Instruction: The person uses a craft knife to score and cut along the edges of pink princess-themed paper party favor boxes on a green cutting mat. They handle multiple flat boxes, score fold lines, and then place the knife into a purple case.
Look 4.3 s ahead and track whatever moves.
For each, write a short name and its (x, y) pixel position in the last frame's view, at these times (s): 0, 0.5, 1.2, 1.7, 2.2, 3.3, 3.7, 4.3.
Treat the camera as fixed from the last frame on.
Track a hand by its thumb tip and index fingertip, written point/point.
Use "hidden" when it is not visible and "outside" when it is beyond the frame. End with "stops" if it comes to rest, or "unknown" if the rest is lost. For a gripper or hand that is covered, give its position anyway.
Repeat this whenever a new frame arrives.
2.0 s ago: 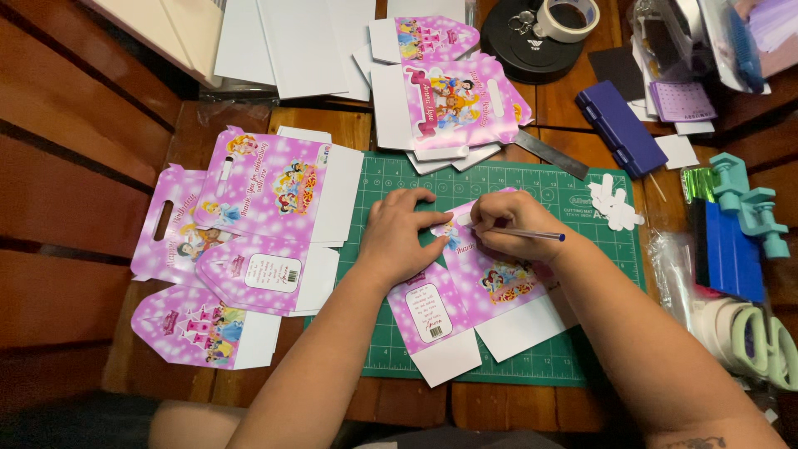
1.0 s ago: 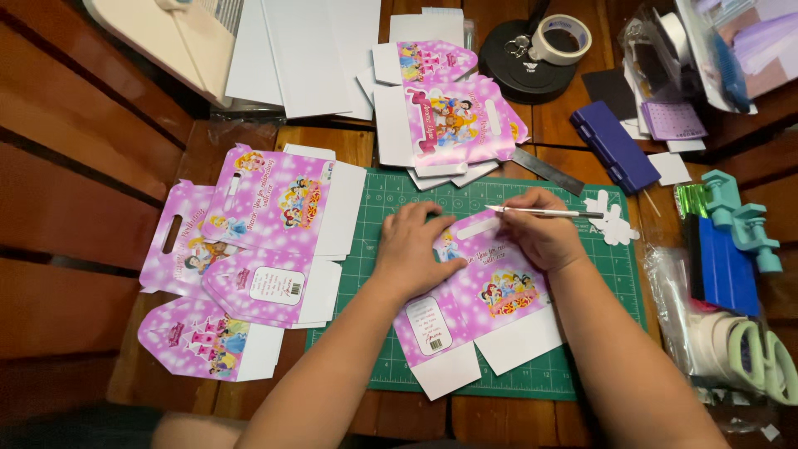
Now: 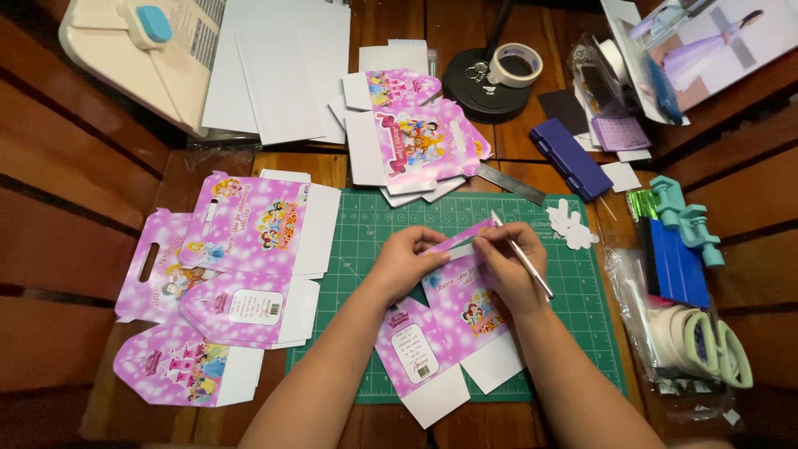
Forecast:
pink princess flat box: (449, 318) (451, 318) (456, 320) (328, 237) (260, 253) stops
silver craft knife: (522, 256) (523, 260) (545, 251) (655, 235) hidden (518, 295) (520, 290) (514, 300)
purple plastic case: (570, 160) (570, 160) (570, 160) (570, 160) (569, 154) (457, 280) (458, 284) (463, 277)
small white paper cutout strip: (460, 251) (458, 254) (474, 249) (584, 224) hidden hidden hidden hidden
left hand: (449, 259)/(445, 241) (443, 260)/(439, 248) (443, 274)/(443, 245) (280, 214)/(259, 179) (222, 244)/(201, 218) (424, 287)/(430, 269) (441, 300)/(420, 269) (454, 290)/(434, 280)
right hand: (473, 240)/(490, 238) (474, 241)/(493, 242) (492, 235)/(514, 235) (605, 212)/(627, 213) (578, 171)/(607, 160) (484, 287)/(505, 282) (481, 289)/(509, 279) (476, 279)/(495, 287)

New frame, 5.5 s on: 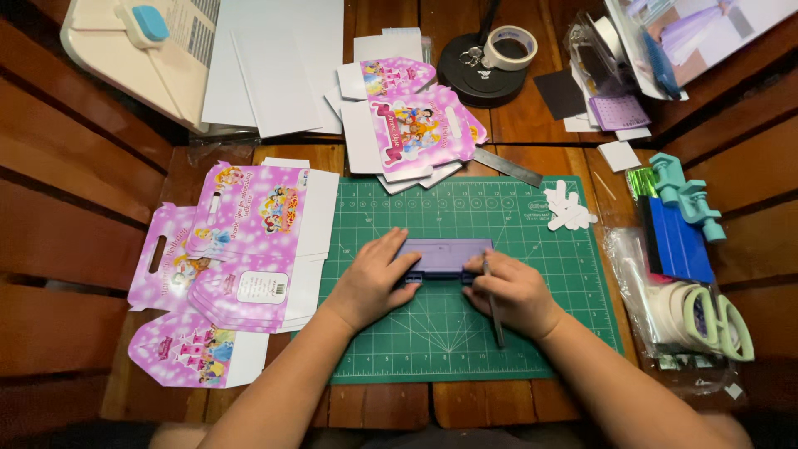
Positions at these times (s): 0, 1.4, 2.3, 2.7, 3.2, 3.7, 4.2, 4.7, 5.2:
silver craft knife: (493, 302) (510, 269) (457, 261) (439, 265) (439, 267) hidden hidden hidden hidden
brown cardboard insert: hidden (446, 251) (457, 237) (453, 237) (454, 240) (452, 258) (447, 272) (435, 279) (433, 270)
left hand: (416, 283)/(420, 253) (426, 271)/(426, 249) (419, 250)/(422, 240) (420, 250)/(424, 240) (420, 254)/(426, 241) (429, 273)/(427, 261) (423, 279)/(411, 252) (400, 271)/(426, 247) (405, 258)/(415, 237)
right hand: (463, 287)/(473, 288) (484, 252)/(501, 255) (477, 274)/(475, 275) (464, 269)/(462, 269) (475, 268)/(468, 271) (476, 259)/(471, 249) (461, 275)/(461, 268) (461, 276)/(459, 263) (460, 275)/(455, 261)

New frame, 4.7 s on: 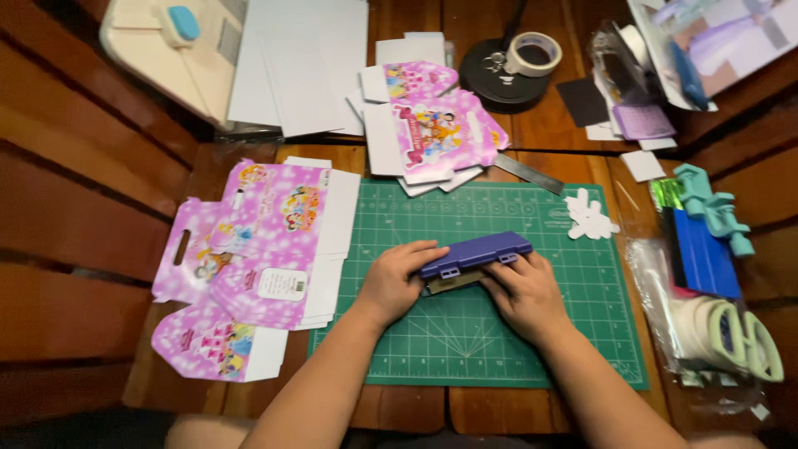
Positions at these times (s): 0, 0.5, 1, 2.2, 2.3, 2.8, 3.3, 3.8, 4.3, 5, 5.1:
purple plastic case: (474, 259) (466, 260) (464, 254) (471, 262) (469, 263) (472, 274) (468, 279) (467, 278) (467, 282) (466, 260) (466, 259)
left hand: (419, 273)/(447, 250) (425, 260)/(436, 239) (420, 250)/(428, 231) (434, 291)/(447, 261) (439, 287)/(448, 257) (444, 272)/(448, 248) (436, 262)/(443, 253) (444, 276)/(447, 252) (446, 272)/(448, 255) (442, 270)/(429, 231) (437, 266)/(424, 222)
right hand: (481, 281)/(479, 267) (479, 279)/(474, 265) (480, 278)/(478, 265) (506, 279)/(496, 252) (506, 278)/(497, 252) (509, 260)/(502, 245) (501, 259)/(494, 252) (500, 260)/(494, 252) (499, 262)/(495, 254) (488, 275)/(496, 256) (489, 273)/(498, 255)

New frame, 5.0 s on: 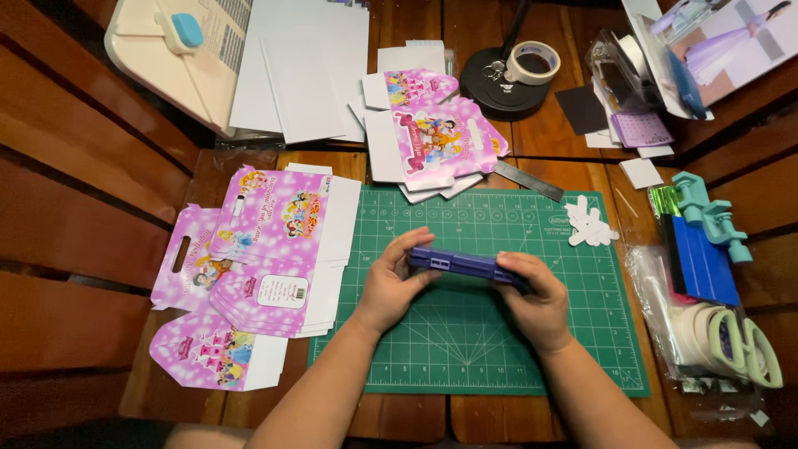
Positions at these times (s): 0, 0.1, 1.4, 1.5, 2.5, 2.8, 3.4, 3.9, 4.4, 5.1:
purple plastic case: (468, 266) (467, 264) (462, 260) (462, 260) (466, 274) (469, 277) (473, 277) (600, 114) (582, 123) (582, 123)
left hand: (444, 275)/(431, 236) (439, 271)/(426, 227) (425, 257)/(418, 220) (426, 257)/(419, 220) (439, 276)/(440, 256) (440, 269)/(445, 254) (436, 264)/(441, 246) (432, 267)/(430, 246) (385, 235)/(386, 230) (295, 111)/(289, 128)
right hand: (490, 281)/(497, 261) (490, 278)/(499, 260) (487, 281)/(484, 258) (487, 281)/(484, 257) (482, 286)/(490, 257) (486, 282)/(495, 255) (493, 276)/(497, 256) (602, 157)/(591, 142) (555, 188)/(545, 176) (514, 270)/(506, 265)

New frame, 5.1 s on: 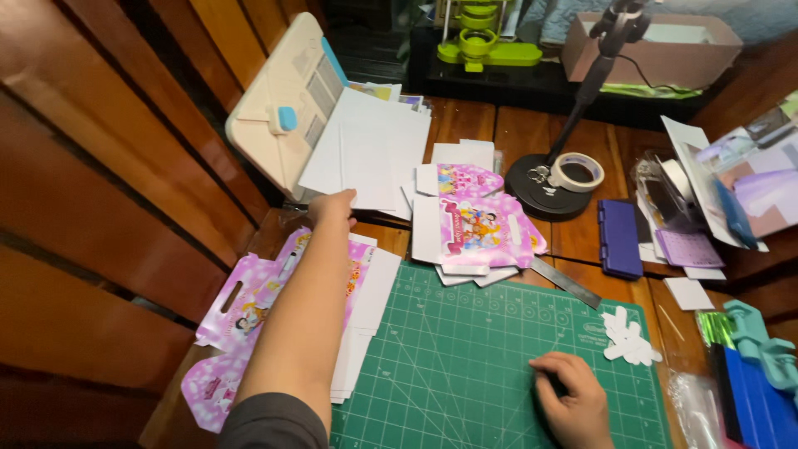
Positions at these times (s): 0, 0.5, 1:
white paper sheets: (368, 152) (346, 80) (358, 73)
left hand: (354, 190)/(346, 202) (323, 125)/(310, 105) (334, 117)/(319, 110)

